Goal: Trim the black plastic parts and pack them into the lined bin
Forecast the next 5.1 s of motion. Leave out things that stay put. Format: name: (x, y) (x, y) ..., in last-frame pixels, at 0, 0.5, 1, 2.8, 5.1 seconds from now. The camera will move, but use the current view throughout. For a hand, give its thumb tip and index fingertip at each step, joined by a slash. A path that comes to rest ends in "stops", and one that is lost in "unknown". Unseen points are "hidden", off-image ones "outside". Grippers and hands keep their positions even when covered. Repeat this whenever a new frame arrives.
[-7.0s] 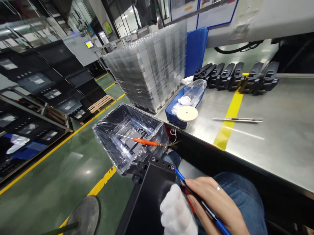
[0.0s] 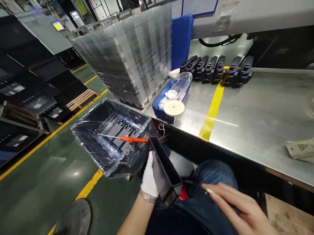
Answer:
black plastic housing part: (168, 173) (168, 177) (169, 186) hidden (172, 192)
silver trimming knife: (209, 191) (194, 203) (202, 184) (206, 172) (198, 177)
right hand: (212, 193)/(203, 189) (194, 203)/(193, 215) (194, 188)/(197, 194) (201, 172)/(203, 172) (211, 189)/(198, 179)

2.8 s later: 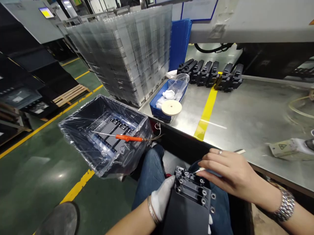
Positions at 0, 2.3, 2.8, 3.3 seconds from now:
silver trimming knife: (202, 170) (195, 174) (182, 173) (187, 172)
right hand: (198, 170)/(199, 169) (207, 186)/(195, 176) (194, 182)/(183, 172) (201, 181)/(191, 171)

